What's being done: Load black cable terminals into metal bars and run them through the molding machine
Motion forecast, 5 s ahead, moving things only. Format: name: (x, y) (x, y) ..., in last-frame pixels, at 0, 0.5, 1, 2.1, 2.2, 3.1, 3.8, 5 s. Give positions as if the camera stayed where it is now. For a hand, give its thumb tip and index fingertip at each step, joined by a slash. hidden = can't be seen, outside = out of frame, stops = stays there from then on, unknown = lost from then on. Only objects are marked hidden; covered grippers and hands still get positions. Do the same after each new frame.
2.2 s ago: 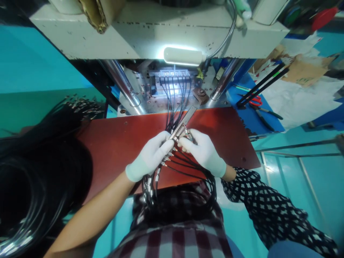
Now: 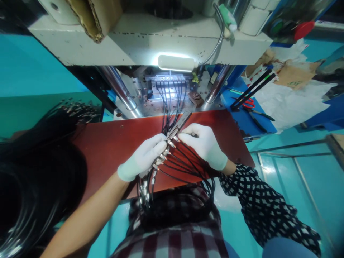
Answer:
left hand: (167, 142)/(164, 151) (166, 141)/(165, 150) (161, 140)/(169, 145) (171, 149)/(167, 154) stops
right hand: (179, 134)/(181, 139) (211, 118)/(200, 119) (201, 130)/(194, 133) (186, 134)/(192, 144) (188, 133)/(192, 145) (189, 138)/(193, 149) (191, 141)/(190, 141) (191, 137)/(194, 147)

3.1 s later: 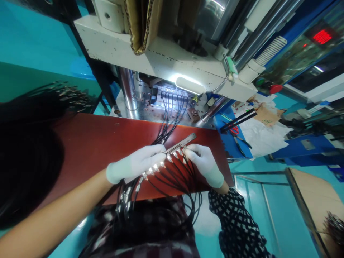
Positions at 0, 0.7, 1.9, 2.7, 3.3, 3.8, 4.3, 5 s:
bunch of black cables with terminals: (177, 181) (178, 178) (178, 179) (178, 180) (176, 181) (171, 187) (171, 189) (166, 193)
right hand: (185, 150)/(186, 161) (186, 152)/(184, 153) (186, 149)/(188, 159) (187, 151)/(185, 155) (184, 155)/(184, 150) (174, 157)/(175, 159) (174, 157)/(174, 160) (165, 166)/(167, 164)

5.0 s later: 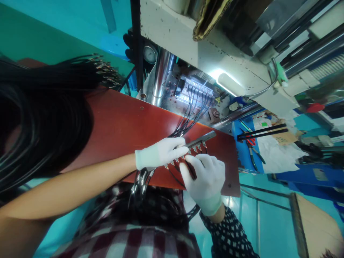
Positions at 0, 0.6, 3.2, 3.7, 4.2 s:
slotted metal bar: (188, 146) (188, 146) (199, 143) stops
slotted metal bar: (199, 86) (199, 86) hidden hidden (177, 102)
bunch of black cables with terminals: (180, 186) (176, 193) (203, 170) stops
bunch of black cables with terminals: (189, 117) (189, 117) (176, 133) (175, 138) (140, 203)
left hand: (189, 148)/(178, 154) (189, 148)/(177, 153) (204, 112)/(201, 118) (209, 113)/(205, 119) (156, 152)/(155, 163)
right hand: (183, 161)/(185, 159) (176, 165)/(178, 164) unknown

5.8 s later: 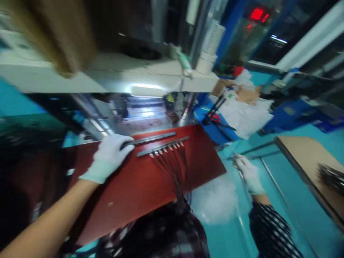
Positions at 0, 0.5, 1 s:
slotted metal bar: (163, 146) (170, 146) (170, 143)
slotted metal bar: (148, 140) (155, 138) (155, 138)
bunch of black cables with terminals: (243, 178) (248, 170) hidden
left hand: (133, 145)/(133, 142) (163, 148)/(160, 144) (164, 145)/(163, 147)
right hand: (235, 159)/(233, 158) (249, 161)/(248, 158) (197, 139)/(195, 133)

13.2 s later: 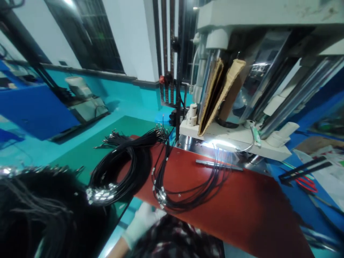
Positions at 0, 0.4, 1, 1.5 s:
large coil of black cables: (121, 171) (121, 168) (122, 163) (126, 166)

